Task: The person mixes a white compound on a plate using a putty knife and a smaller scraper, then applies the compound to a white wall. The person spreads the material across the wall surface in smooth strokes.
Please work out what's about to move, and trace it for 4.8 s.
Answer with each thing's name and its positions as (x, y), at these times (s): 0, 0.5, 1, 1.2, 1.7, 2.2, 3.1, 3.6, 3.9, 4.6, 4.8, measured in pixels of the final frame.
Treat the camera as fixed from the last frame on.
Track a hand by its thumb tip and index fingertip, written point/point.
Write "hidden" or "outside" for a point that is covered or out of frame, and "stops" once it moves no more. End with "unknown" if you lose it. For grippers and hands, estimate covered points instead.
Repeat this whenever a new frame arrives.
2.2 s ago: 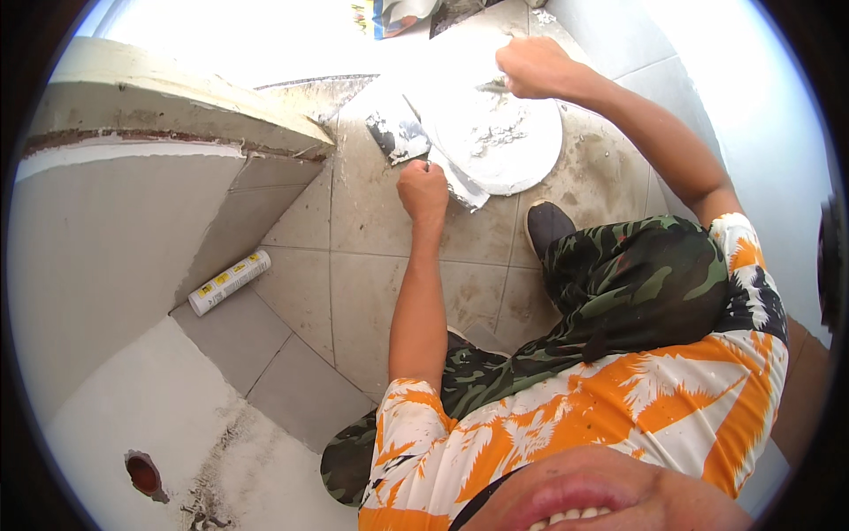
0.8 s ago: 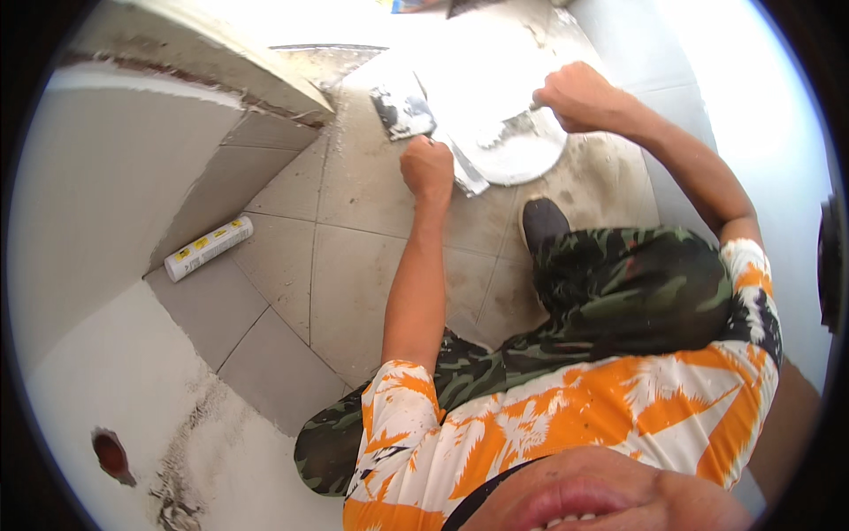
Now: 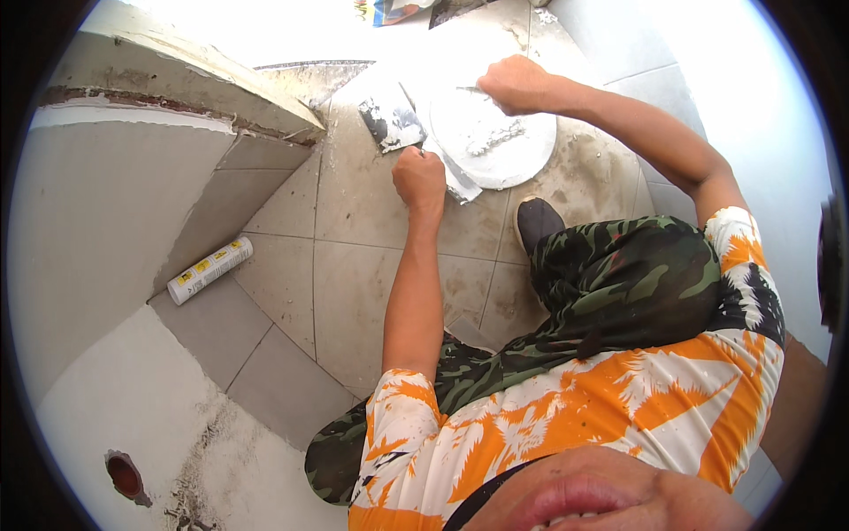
wooden-handled putty knife: (472, 89) (540, 103) (509, 106) (498, 137) (495, 110) (497, 107) (480, 116) (508, 113) (518, 127) (498, 86) (502, 81)
right hand: (507, 91)/(504, 89) (554, 99)/(562, 104) (530, 105)/(535, 104) (531, 141)/(534, 137) (517, 103)/(522, 103) (531, 91)/(526, 91) (526, 96)/(496, 104) (548, 94)/(521, 99) (564, 120)/(543, 114) (519, 82)/(522, 82) (523, 73)/(521, 72)

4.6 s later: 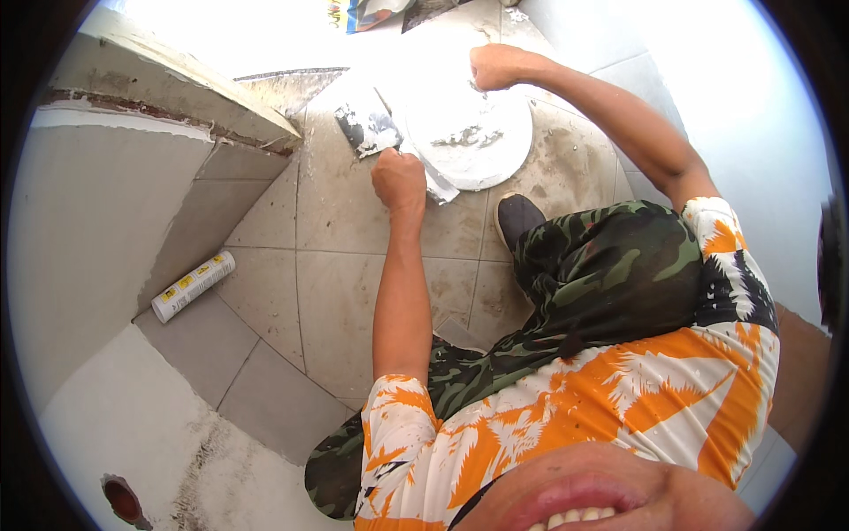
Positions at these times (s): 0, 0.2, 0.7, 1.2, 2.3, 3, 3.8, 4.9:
wooden-handled putty knife: (474, 84) (477, 78) (465, 116) (467, 104) (485, 122) (488, 104) (468, 88) (517, 133)
wide steel scraper with black grip: (435, 178) (431, 178) (433, 179) (435, 173) (436, 176) (436, 177) (435, 176) (449, 143)
left hand: (402, 157)/(403, 166) (402, 159)/(402, 167) (401, 157)/(401, 164) (405, 154)/(404, 161) (405, 154)/(404, 159) (403, 156)/(403, 163) (406, 154)/(404, 163) (416, 113)/(428, 107)
right hand: (495, 79)/(497, 78) (498, 69)/(496, 68) (506, 105)/(492, 106) (500, 95)/(496, 96) (493, 117)/(495, 121) (520, 103)/(512, 104) (497, 101)/(488, 97) (542, 156)/(525, 129)

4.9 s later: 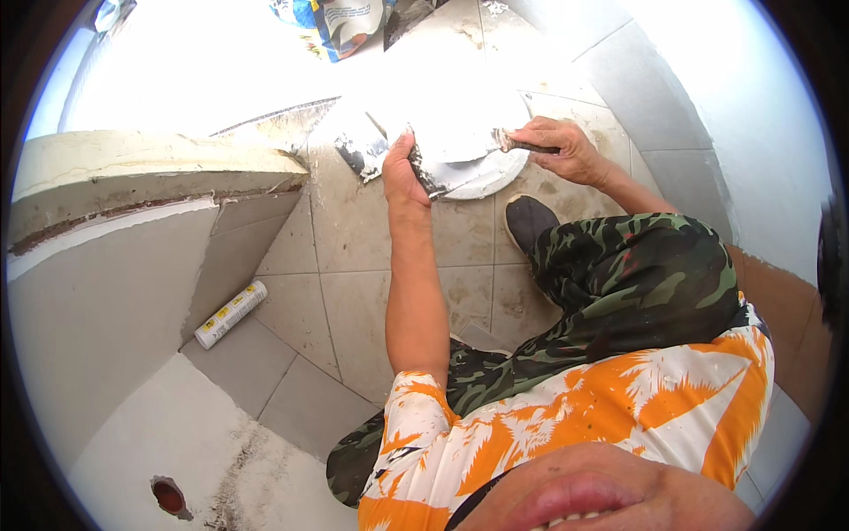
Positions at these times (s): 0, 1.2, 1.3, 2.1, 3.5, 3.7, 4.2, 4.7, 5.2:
wooden-handled putty knife: (504, 139) (518, 152) (518, 152) (508, 130) (481, 207) (486, 168) (452, 61) (458, 64) (415, 101)
wide steel scraper with black grip: (444, 157) (445, 167) (445, 166) (383, 116) (349, 148) (335, 176) (381, 173) (380, 171) (420, 114)
left hand: (406, 134)/(418, 124) (406, 143)/(420, 134) (405, 144)/(420, 135) (331, 119)/(355, 126) (322, 152)/(339, 139) (302, 172)/(319, 154) (339, 168)/(358, 153) (338, 179)/(347, 164) (396, 154)/(421, 136)
right hand: (535, 157)/(511, 134) (547, 153)/(530, 161) (549, 152)/(531, 159) (543, 139)/(515, 123) (505, 224)/(494, 221) (502, 196)/(493, 183) (471, 59)/(448, 55) (488, 66)/(476, 62) (448, 146)/(436, 146)

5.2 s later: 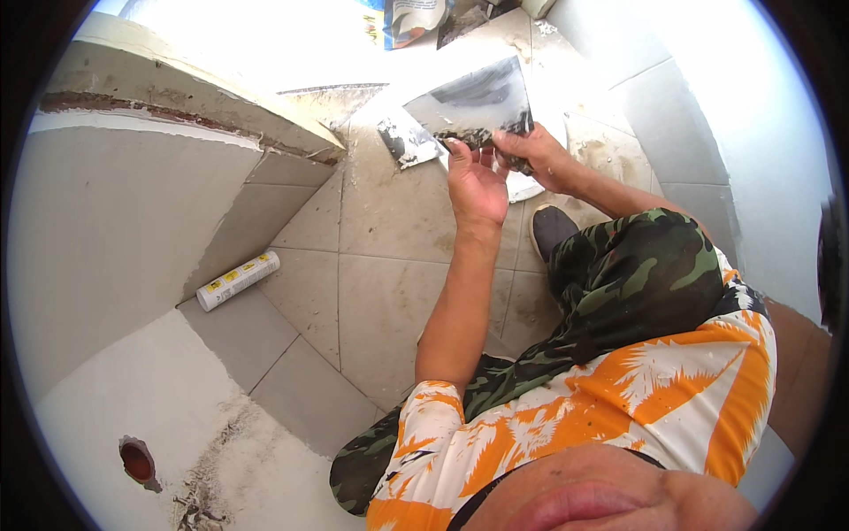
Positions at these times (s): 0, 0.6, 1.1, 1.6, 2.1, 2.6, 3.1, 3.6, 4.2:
wooden-handled putty knife: (477, 92) (413, 140) (437, 179) (439, 177) (441, 175) (443, 175) (442, 172) (456, 81) (441, 92)
wide steel scraper with black grip: (474, 109) (563, 107) (524, 125) (493, 107) (503, 109) (476, 125) (486, 139) (514, 132) (493, 120)
left hand: (444, 142)/(468, 130) (426, 141)/(424, 135) (446, 182)/(448, 177) (452, 183)/(453, 178) (452, 179)/(452, 175) (455, 180)/(455, 175) (450, 179)/(453, 180) (442, 87)/(436, 88) (434, 103)/(424, 101)
right hand: (498, 141)/(484, 140) (572, 94)/(557, 94) (539, 116)/(540, 117) (511, 98)/(502, 95) (522, 106)/(520, 102) (491, 116)/(477, 117) (509, 136)/(505, 139) (542, 135)/(526, 134) (508, 104)/(499, 101)

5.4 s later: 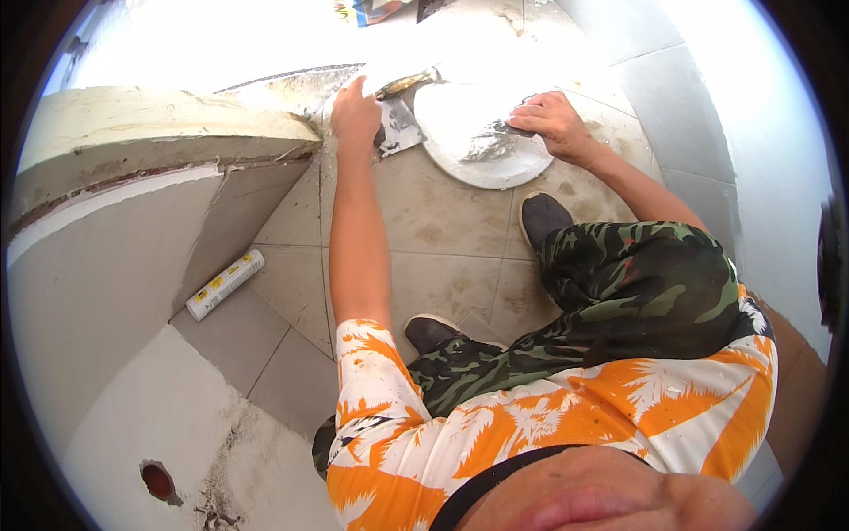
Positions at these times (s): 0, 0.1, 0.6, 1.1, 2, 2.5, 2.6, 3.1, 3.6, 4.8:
wide steel scraper with black grip: (497, 122) (498, 122) (511, 125) (519, 131) (533, 120) (500, 109) (503, 126) (505, 94) (515, 86) (472, 94)
small plaster-caked scraper with black grip: (395, 129) (391, 127) (383, 145) (478, 137) (479, 123) (445, 101) (414, 105) (415, 137) (415, 113) (378, 115)
left hand: (380, 93)/(369, 75) (373, 122)/(355, 103) (367, 140)/(352, 139) (436, 103)/(441, 96) (439, 93)/(436, 87) (406, 69)/(415, 74) (366, 78)/(375, 80) (383, 122)/(381, 117) (387, 92)/(378, 84) (343, 110)/(347, 103)
right hand: (537, 124)/(514, 121) (538, 127)/(515, 124) (536, 125)/(522, 117) (536, 155)/(523, 137) (551, 101)/(534, 101) (535, 118)/(515, 120) (532, 135)/(513, 135) (529, 93)/(528, 93) (529, 82)/(530, 83) (501, 81)/(491, 83)

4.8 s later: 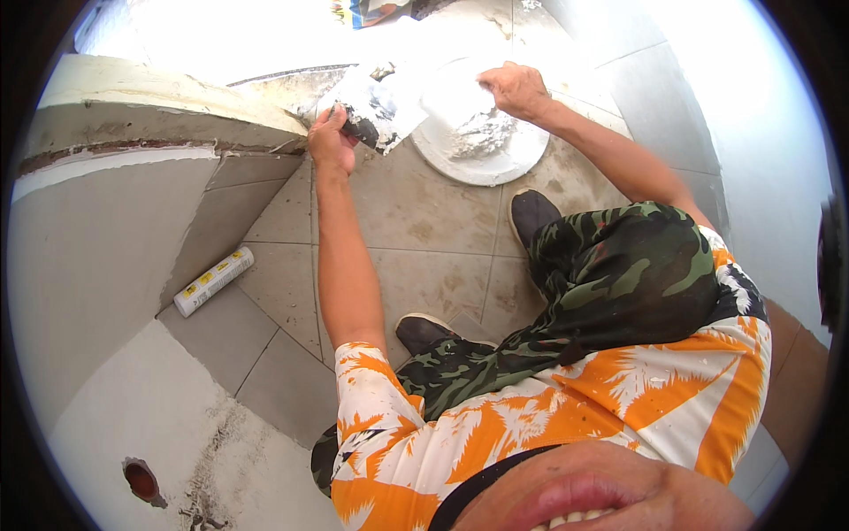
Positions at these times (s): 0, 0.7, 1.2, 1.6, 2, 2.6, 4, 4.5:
wide steel scraper with black grip: (464, 96) (511, 94) (535, 91) (493, 125) (527, 95) (528, 129) (526, 91) (547, 114)
small plaster-caked scraper with black grip: (373, 113) (403, 120) (429, 127) (432, 135) (404, 164) (405, 170) (465, 129) (454, 112)
left hand: (339, 107)/(343, 102) (375, 99)/(372, 96) (401, 113)/(402, 106) (405, 114)/(408, 103) (367, 146)/(371, 141) (374, 159)/(379, 150) (427, 97)/(433, 82) (436, 80)/(438, 64)
right hand: (493, 83)/(483, 85) (529, 97)/(519, 89) (560, 111)/(550, 84) (524, 129)/(506, 123) (536, 80)/(538, 82) (534, 116)/(535, 115) (541, 96)/(530, 81) (545, 82)/(541, 84)

